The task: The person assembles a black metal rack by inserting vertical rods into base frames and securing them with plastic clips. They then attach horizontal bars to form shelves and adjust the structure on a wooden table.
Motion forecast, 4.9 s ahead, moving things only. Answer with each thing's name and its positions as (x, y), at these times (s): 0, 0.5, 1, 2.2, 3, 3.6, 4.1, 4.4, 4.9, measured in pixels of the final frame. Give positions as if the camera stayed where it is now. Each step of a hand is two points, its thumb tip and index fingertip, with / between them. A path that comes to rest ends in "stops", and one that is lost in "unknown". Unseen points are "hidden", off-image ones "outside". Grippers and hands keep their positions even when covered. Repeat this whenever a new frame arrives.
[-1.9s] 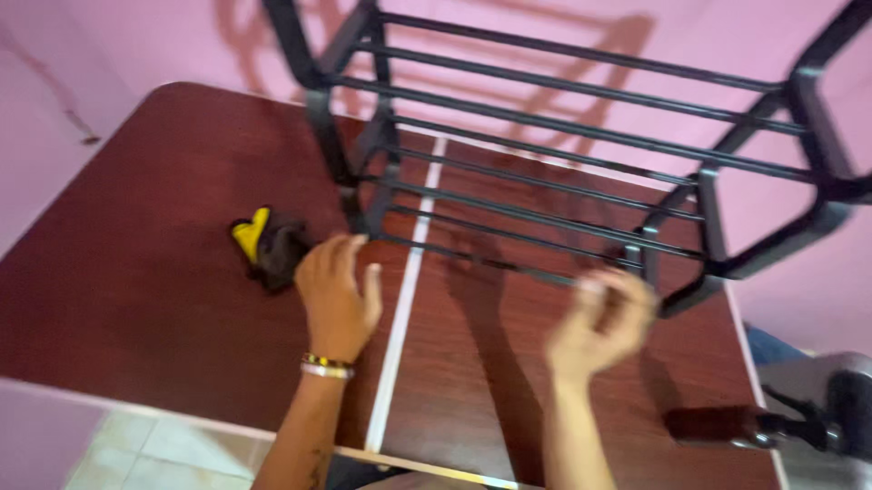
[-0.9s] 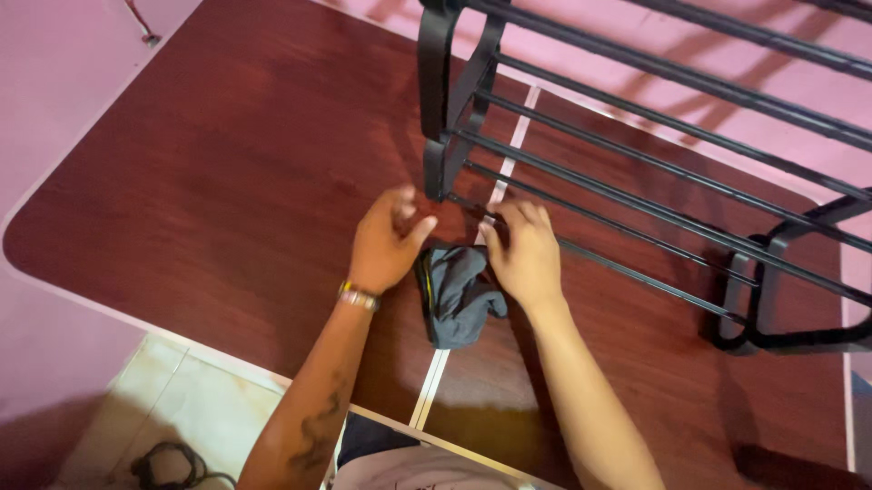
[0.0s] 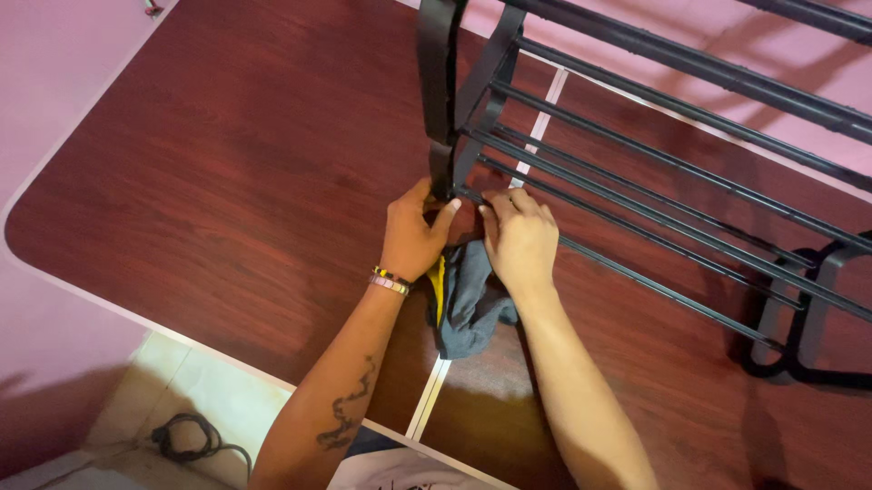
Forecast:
black metal rack: (661, 184) (664, 185) (672, 183) (683, 185) (690, 185) (677, 184) (683, 187) (686, 188) (678, 188)
left hand: (456, 201)/(448, 187) (460, 200)/(448, 186) (443, 211)/(449, 172) (477, 167)/(474, 159) (486, 171)/(477, 162) (507, 134)/(498, 114) (509, 142)/(491, 139) (514, 148)/(502, 139) (439, 186)/(459, 171)
right hand: (483, 207)/(487, 195) (484, 206)/(486, 193) (508, 188)/(524, 177) (513, 178)/(518, 172) (515, 176)/(519, 168) (531, 142)/(533, 131) (537, 138)/(542, 127) (536, 142)/(538, 130) (513, 225)/(525, 204)

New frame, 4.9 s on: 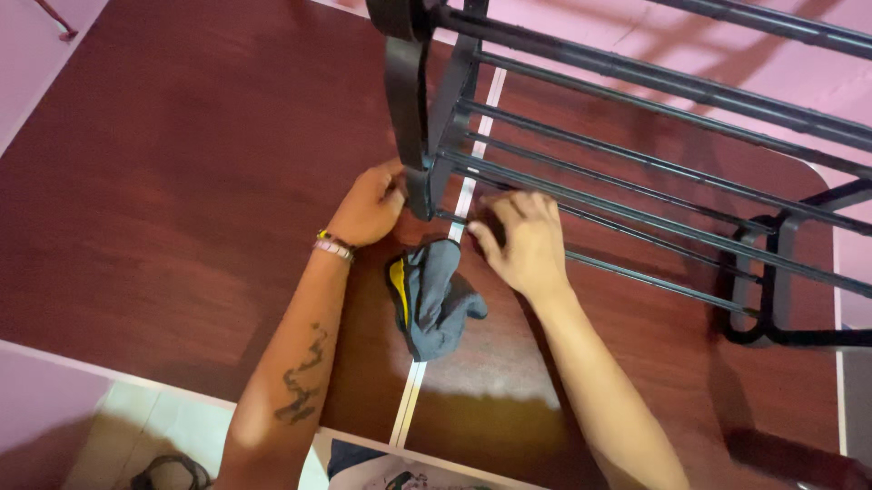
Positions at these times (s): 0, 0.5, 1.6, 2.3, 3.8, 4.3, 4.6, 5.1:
black metal rack: (629, 170) (624, 164) (648, 161) (614, 140) (605, 139) (606, 137) (629, 143) (629, 143)
left hand: (403, 191)/(421, 173) (425, 222)/(425, 199) (503, 263)/(490, 244) (743, 254)/(765, 244) (767, 230)/(777, 223) (771, 238)/(782, 216) (698, 283)/(714, 240) (541, 311)/(541, 269)
right hand: (478, 222)/(488, 200) (474, 224)/(476, 213) (609, 265)/(624, 262) outside/(866, 272) outside/(815, 237) outside/(809, 240) outside (788, 301)/outside

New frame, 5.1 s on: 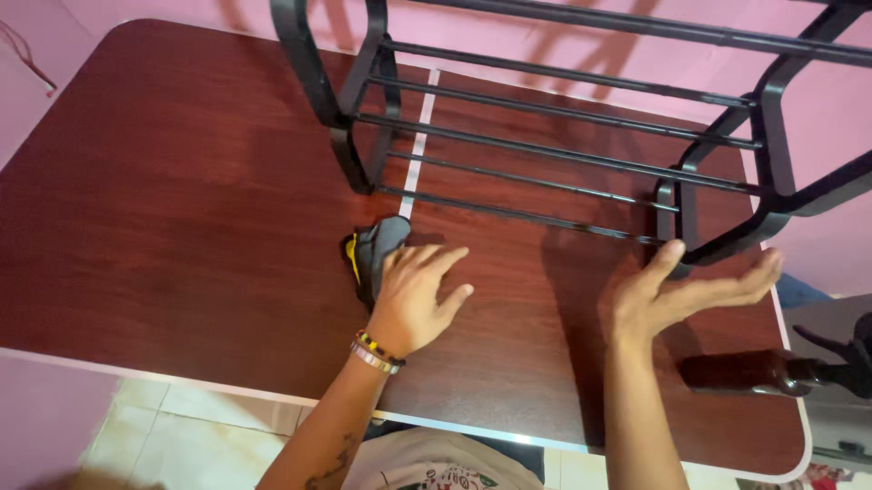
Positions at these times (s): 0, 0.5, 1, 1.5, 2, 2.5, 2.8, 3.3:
black metal rack: (559, 129) (559, 129) (559, 129) (517, 140) (513, 141) (514, 142) (514, 140) (518, 135)
left hand: (469, 287)/(464, 249) (390, 256)/(383, 228) (335, 221)/(316, 212) (335, 201)/(325, 188) (333, 201)/(324, 191) (336, 202)/(326, 194) (337, 202)/(327, 196) (338, 210)/(312, 179)
right hand: (675, 242)/(770, 257) (425, 253)/(432, 227) (369, 222)/(372, 208) (361, 204)/(362, 194) (357, 199)/(358, 189) (360, 202)/(359, 191) (360, 202)/(358, 189) (360, 203)/(359, 179)

